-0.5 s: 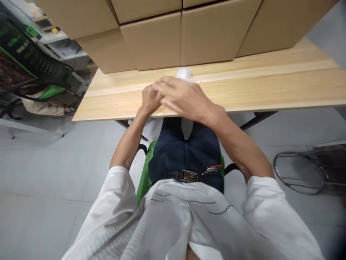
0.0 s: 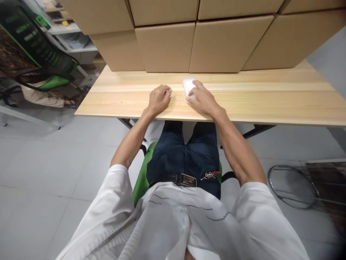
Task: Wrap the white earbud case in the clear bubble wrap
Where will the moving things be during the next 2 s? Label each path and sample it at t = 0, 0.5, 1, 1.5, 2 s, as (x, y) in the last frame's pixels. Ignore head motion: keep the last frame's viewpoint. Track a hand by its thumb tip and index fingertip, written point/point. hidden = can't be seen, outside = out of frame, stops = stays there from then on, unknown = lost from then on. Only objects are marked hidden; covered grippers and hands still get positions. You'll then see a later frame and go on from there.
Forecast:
white earbud case in clear bubble wrap: (189, 87) (193, 100) (193, 101) (194, 105) (196, 101)
left hand: (172, 87)/(173, 91) (194, 102)/(196, 91) (190, 100)/(192, 91) (202, 94)/(198, 96) (196, 86)/(190, 96)
right hand: (184, 98)/(185, 96) (192, 106)/(189, 91) (196, 99)/(191, 95) (191, 99)/(190, 97) (191, 111)/(193, 114)

